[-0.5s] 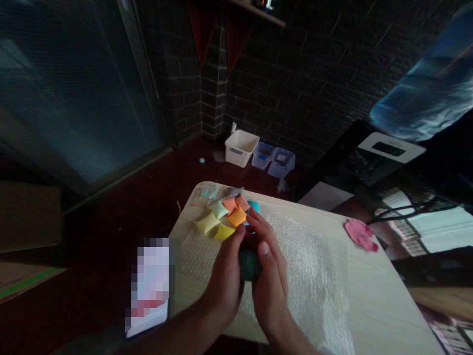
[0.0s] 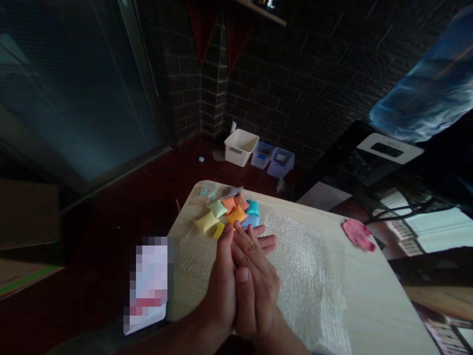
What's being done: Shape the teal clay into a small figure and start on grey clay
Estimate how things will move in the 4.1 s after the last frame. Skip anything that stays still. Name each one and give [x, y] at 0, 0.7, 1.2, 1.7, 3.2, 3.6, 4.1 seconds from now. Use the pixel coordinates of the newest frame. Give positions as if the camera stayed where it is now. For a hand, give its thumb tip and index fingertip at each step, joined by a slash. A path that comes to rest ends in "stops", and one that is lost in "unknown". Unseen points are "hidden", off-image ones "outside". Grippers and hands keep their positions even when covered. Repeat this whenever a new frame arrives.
teal clay ball: [248, 259] [247, 257] hidden hidden [235, 249] [232, 243] [257, 234]
left hand: [238, 221]/[265, 224] [239, 224]/[249, 214] [245, 226]/[259, 223] unknown
right hand: [240, 271]/[228, 232] [257, 250]/[247, 223] [250, 258]/[248, 220] [236, 266]/[234, 224] [291, 229]/[273, 220] [273, 226]/[258, 222] [268, 223]/[253, 219]

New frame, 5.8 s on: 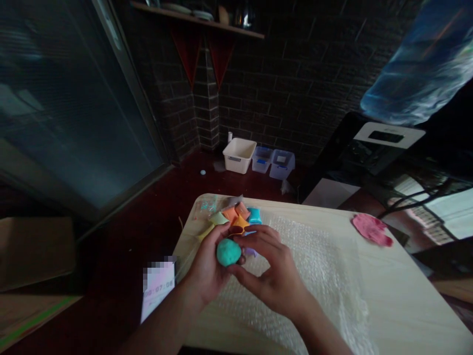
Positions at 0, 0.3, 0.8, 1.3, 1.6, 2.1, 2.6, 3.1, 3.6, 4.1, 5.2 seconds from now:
teal clay ball: [228, 252] [233, 246] [235, 257] [240, 257] [243, 256] [249, 256] [241, 262] [237, 260] [228, 256] [249, 268] [251, 240]
left hand: [232, 224]/[241, 227] [234, 218]/[244, 224] [238, 228]/[242, 241] [232, 238]/[267, 231] [234, 234]/[260, 243] [229, 233]/[246, 235] [233, 233]/[253, 240] [230, 234]/[250, 238] [238, 229]/[234, 246] [235, 232]/[255, 231] [250, 238]/[252, 235]
right hand: [232, 269]/[231, 244] [235, 257]/[233, 237] [252, 249]/[246, 226] [221, 281]/[212, 244] [235, 272]/[220, 247] [250, 250]/[238, 236] [237, 273]/[231, 234] [240, 266]/[228, 232] [260, 238]/[249, 226] [240, 258]/[233, 236] [253, 254]/[251, 221]

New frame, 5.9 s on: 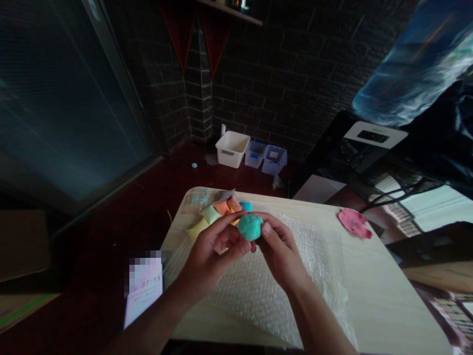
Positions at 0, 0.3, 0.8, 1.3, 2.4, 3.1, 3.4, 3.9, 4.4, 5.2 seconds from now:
teal clay ball: [250, 228] [243, 225] [252, 227] [244, 232] [241, 228] [241, 227] [241, 226] [240, 226] [241, 227] [237, 224]
left hand: [251, 241]/[249, 213] [241, 225]/[240, 228] [229, 221]/[233, 222] [249, 242]/[245, 216] [237, 228]/[233, 216] [238, 230]/[234, 220] [239, 230]/[232, 220] [242, 232]/[230, 221] [245, 234]/[232, 222] [229, 223]/[228, 213]
right hand: [262, 225]/[248, 220] [263, 225]/[250, 211] [260, 232]/[251, 219] [262, 220]/[248, 229] [255, 239]/[251, 226] [254, 248]/[249, 228] [250, 252]/[243, 228] [248, 248]/[242, 230] [243, 248]/[239, 231] [256, 249]/[248, 228]

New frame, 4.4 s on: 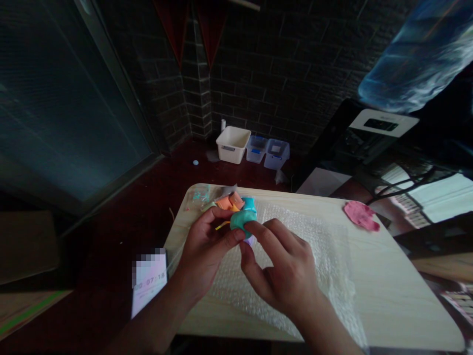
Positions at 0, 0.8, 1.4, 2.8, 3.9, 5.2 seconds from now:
teal clay ball: [242, 223] [239, 219] [240, 221] [234, 216] [235, 216] [237, 223]
left hand: [246, 230]/[233, 217] [230, 219]/[228, 209] [233, 221]/[233, 211] [227, 217]/[230, 207] [229, 217]/[225, 209] [229, 218]/[235, 204]
right hand: [245, 244]/[240, 227] [258, 245]/[250, 224] [257, 249]/[248, 225] [247, 259]/[235, 233] [245, 253]/[236, 233] [255, 251]/[241, 229]

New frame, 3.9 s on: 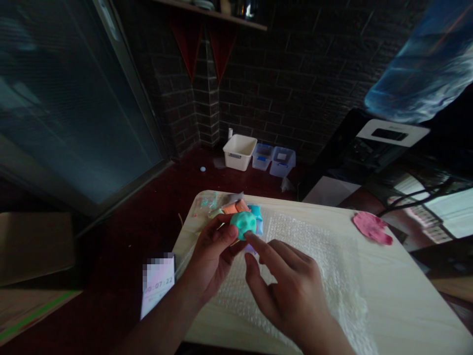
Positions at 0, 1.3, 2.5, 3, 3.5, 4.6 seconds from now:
left hand: [238, 225]/[234, 217] [238, 226]/[243, 212] [243, 225]/[246, 212] [255, 240]/[245, 215] [257, 242]/[248, 213] [256, 242]/[246, 218]
right hand: [253, 261]/[244, 241] [262, 259]/[249, 237] [272, 251]/[260, 229] [265, 254]/[252, 231] [266, 254]/[255, 235] [282, 242]/[270, 230]

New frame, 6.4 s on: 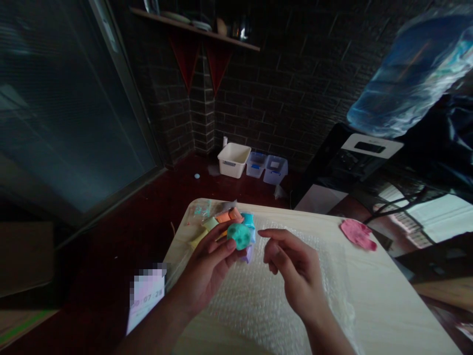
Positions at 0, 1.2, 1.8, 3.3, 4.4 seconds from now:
teal clay ball: [239, 236] [245, 247] [246, 255] [235, 237] [236, 238]
left hand: [237, 239]/[237, 221] [247, 253]/[247, 228] [252, 261]/[252, 233] [232, 235]/[235, 218] [234, 236]/[239, 220]
right hand: [269, 245]/[257, 237] [264, 258]/[251, 246] [262, 263]/[255, 261] [251, 267]/[242, 241] [269, 255]/[257, 241]

